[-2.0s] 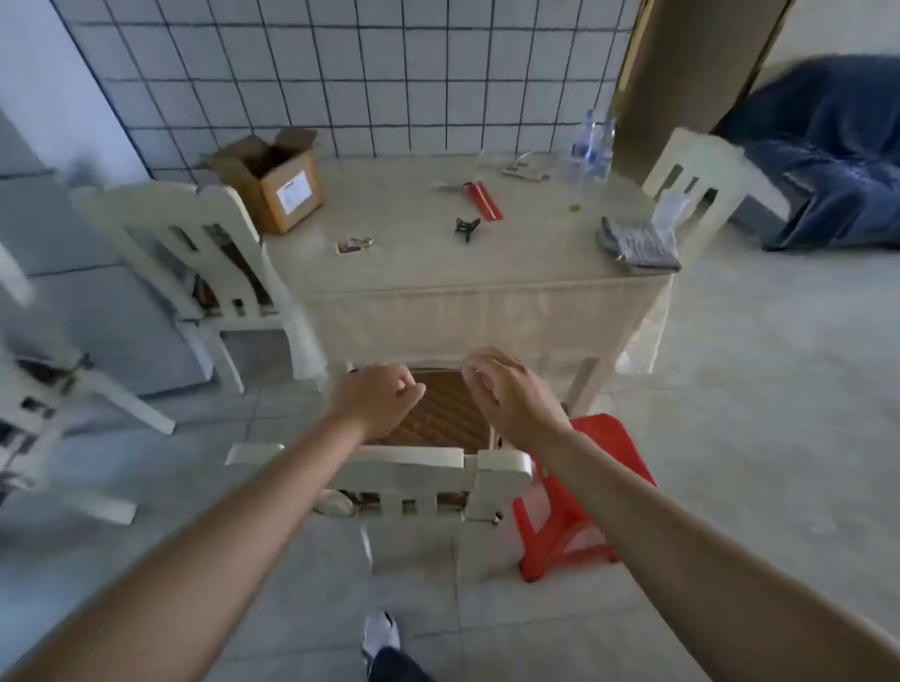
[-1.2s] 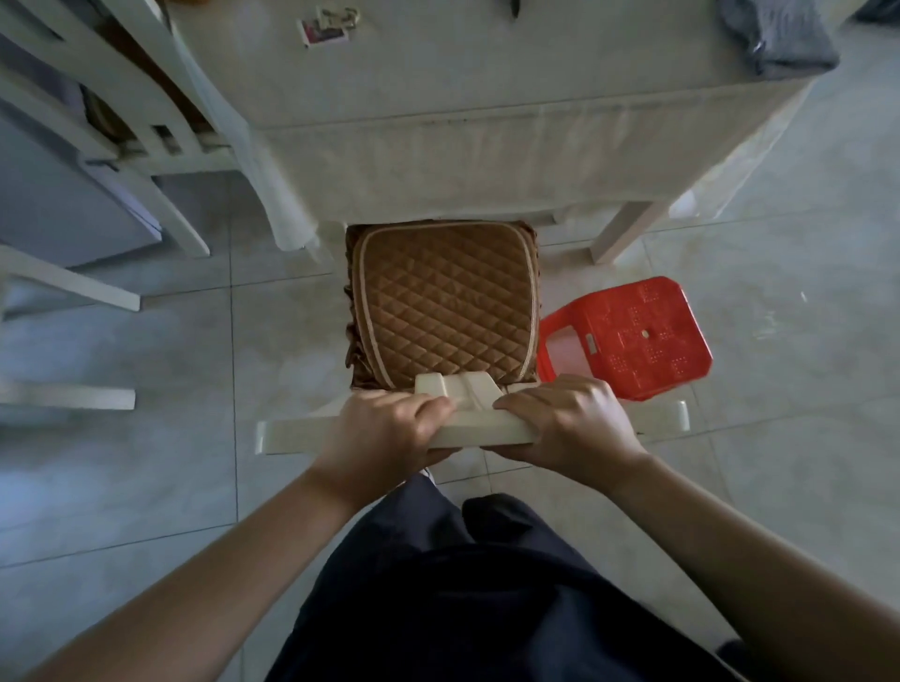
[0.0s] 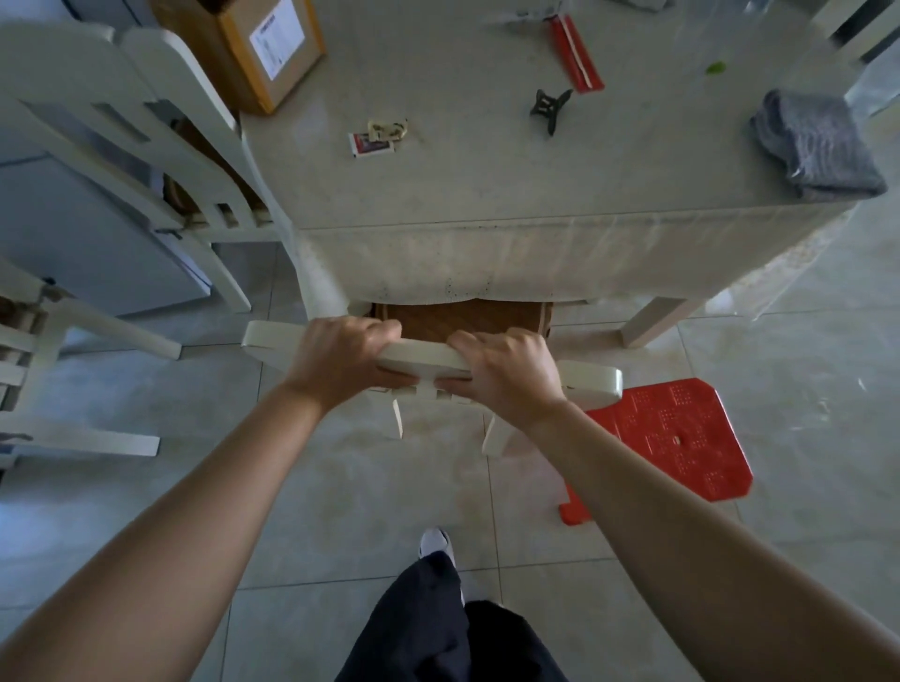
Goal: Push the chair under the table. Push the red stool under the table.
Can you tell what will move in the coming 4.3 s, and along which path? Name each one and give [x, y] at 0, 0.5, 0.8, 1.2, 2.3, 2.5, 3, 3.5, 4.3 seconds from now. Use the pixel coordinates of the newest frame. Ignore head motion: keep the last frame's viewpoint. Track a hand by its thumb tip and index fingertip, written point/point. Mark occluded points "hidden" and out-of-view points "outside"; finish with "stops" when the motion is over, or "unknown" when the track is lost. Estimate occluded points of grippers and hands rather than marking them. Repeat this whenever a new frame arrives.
white wooden chair with brown cushion: [436, 359] [445, 360] [477, 333] [485, 309] [493, 279] stops
red plastic stool: [664, 447] [664, 447] [664, 447] [664, 447] [664, 447] [664, 447] [664, 447] [669, 440] [647, 437]
left hand: [420, 372]/[378, 345] [429, 370]/[390, 345] [456, 327]/[428, 288] [477, 280]/[449, 245] [484, 214]/[474, 184] [511, 239]/[511, 190] [612, 412]/[605, 394] [690, 453]/[664, 442] [662, 457]/[617, 436]
right hand: [439, 380]/[465, 352] [449, 376]/[468, 344] [479, 316]/[498, 279] [497, 273]/[517, 239] [526, 215]/[530, 183] [577, 245]/[581, 190] [739, 392]/[734, 362] [761, 440]/[752, 426] [722, 458]/[744, 431]

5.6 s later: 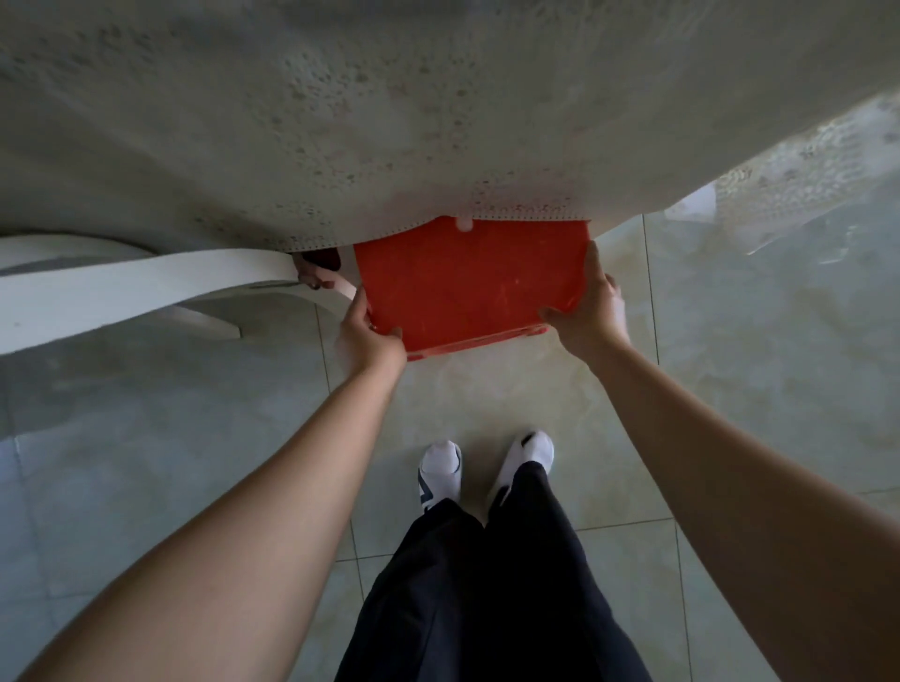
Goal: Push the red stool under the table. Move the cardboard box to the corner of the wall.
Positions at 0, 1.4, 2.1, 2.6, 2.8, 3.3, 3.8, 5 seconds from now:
left hand: [395, 332]/[370, 284] [520, 481]/[534, 476] outside outside outside outside outside outside
right hand: [547, 306]/[597, 236] [629, 508]/[611, 483] outside outside outside outside outside outside

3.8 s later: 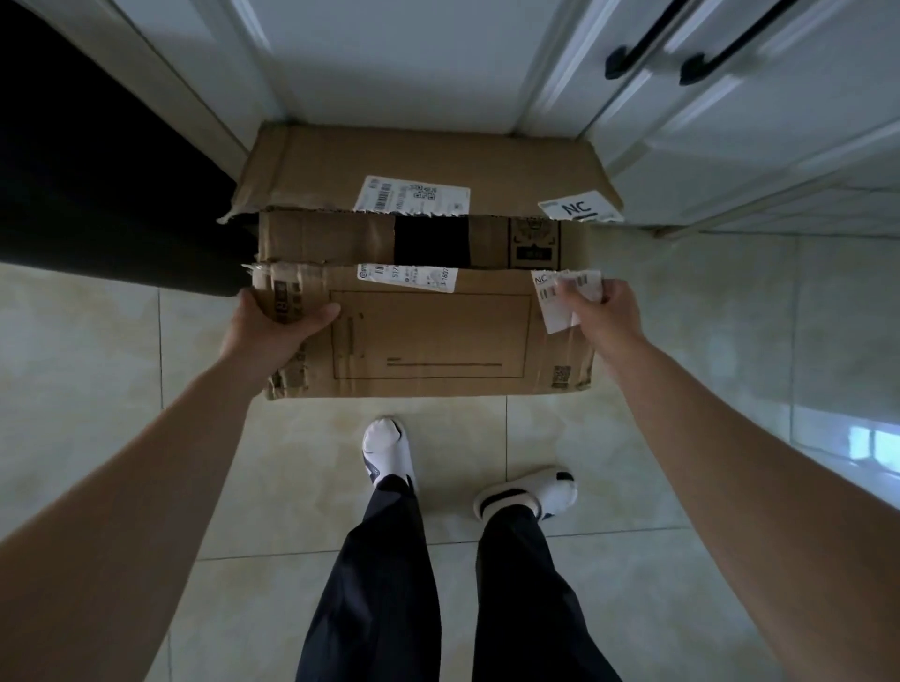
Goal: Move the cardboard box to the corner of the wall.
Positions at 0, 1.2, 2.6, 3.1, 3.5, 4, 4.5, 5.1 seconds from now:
large cardboard box with torn white labels: [429, 267] [618, 332] [786, 348] [856, 341] outside outside outside outside
left hand: [344, 308]/[282, 296] [657, 355]/[573, 295] outside outside outside outside outside outside
right hand: [556, 279]/[581, 285] [800, 440]/[803, 465] outside outside outside outside outside outside

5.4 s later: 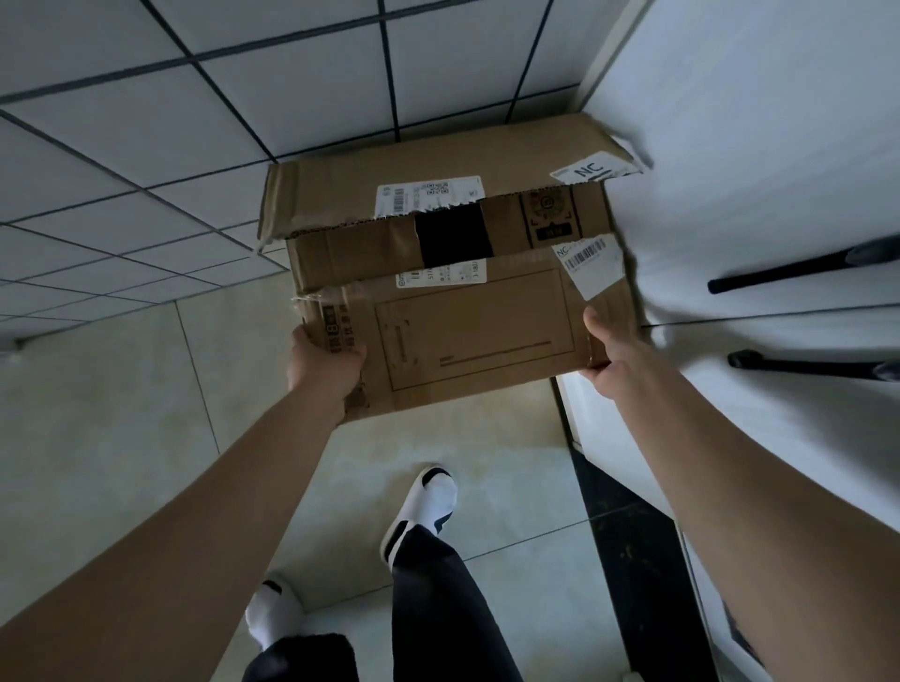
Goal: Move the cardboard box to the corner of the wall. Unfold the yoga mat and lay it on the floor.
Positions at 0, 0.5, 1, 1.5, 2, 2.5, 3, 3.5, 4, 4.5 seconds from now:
large cardboard box with torn white labels: [453, 267] [465, 263] [513, 245] [513, 245] [513, 245] [513, 245] hidden hidden hidden hidden
left hand: [363, 340]/[323, 324] [362, 347]/[324, 334] [307, 411]/[303, 414] [88, 666]/[107, 658] outside unknown
right hand: [581, 308]/[585, 327] [575, 295]/[580, 313] [542, 387]/[542, 381] [222, 572]/[231, 562] outside unknown

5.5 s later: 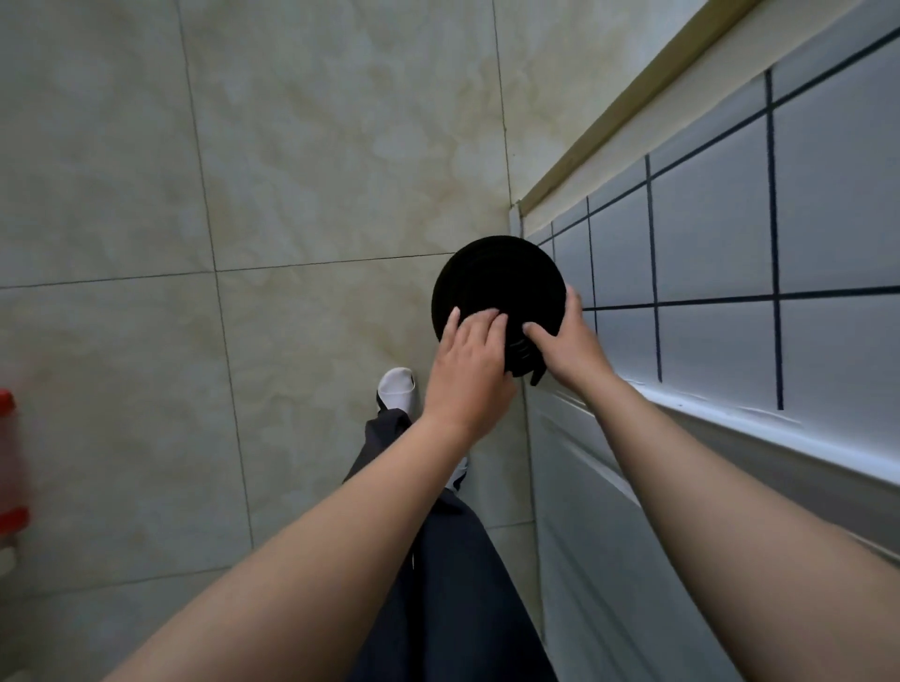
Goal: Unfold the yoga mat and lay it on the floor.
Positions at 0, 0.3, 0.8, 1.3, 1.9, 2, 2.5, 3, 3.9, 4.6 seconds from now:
black yoga mat: [498, 302] [420, 303] [360, 348] [293, 410] [278, 387] [273, 381] [248, 364] [253, 365] [271, 459] [261, 425]
left hand: [503, 364]/[500, 310] [471, 396]/[427, 358] [306, 462]/[267, 446] [168, 592]/[132, 592] [134, 563]/[116, 562] [131, 553]/[123, 549] [222, 498]/[201, 512] [208, 485]/[193, 489] [242, 571]/[221, 593] [258, 543]/[218, 563]
right hand: [528, 321]/[563, 281] [439, 364]/[466, 318] [385, 462]/[365, 401] [300, 517]/[247, 485] [243, 494]/[202, 466] [229, 496]/[194, 466] [190, 452]/[169, 461] [213, 456]/[221, 424] [200, 567]/[217, 529] [222, 551]/[240, 527]

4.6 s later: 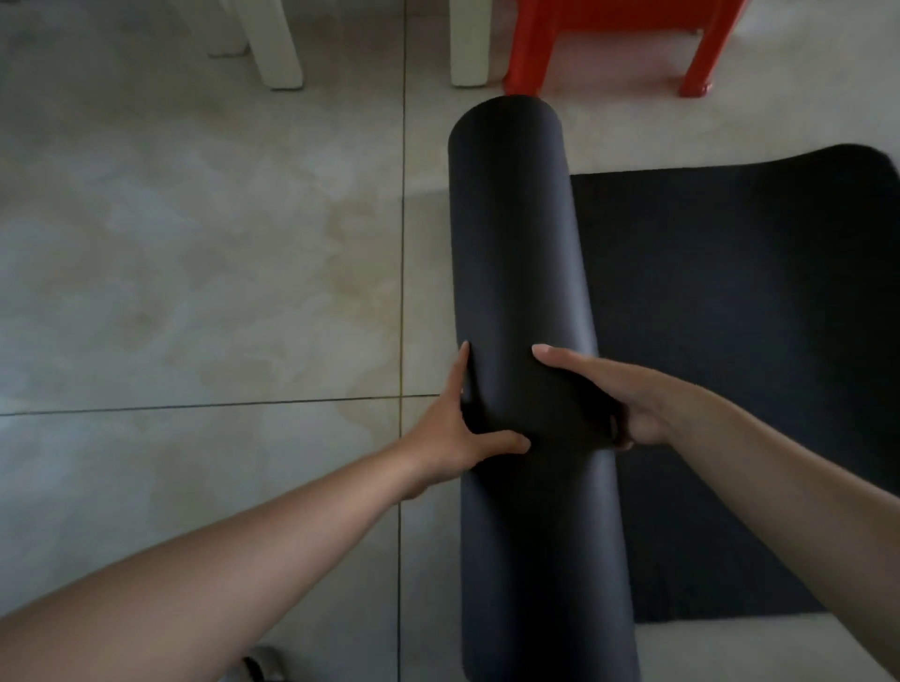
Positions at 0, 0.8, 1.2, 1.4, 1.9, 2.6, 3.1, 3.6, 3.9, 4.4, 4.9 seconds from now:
black yoga mat: [577, 394] [533, 396] [427, 392] [420, 394] [331, 386] [470, 379] [460, 381] [305, 376] [266, 376] [302, 378] [513, 376]
left hand: [529, 444]/[466, 343] [425, 390]/[421, 352] [424, 424]/[362, 320] [406, 433]/[388, 344] [263, 395]/[189, 321] [433, 408]/[406, 306] [417, 363]/[362, 288] [201, 352]/[196, 310] [217, 373]/[125, 314] [228, 381]/[177, 300] [470, 404]/[415, 304]
right hand: [533, 361]/[539, 392] [532, 333]/[543, 334] [427, 339]/[422, 309] [408, 339]/[401, 320] [350, 409]/[369, 364] [439, 350]/[473, 350] [415, 316]/[438, 323] [298, 354]/[321, 342] [258, 398]/[252, 345] [356, 441]/[346, 347] [584, 449]/[562, 351]

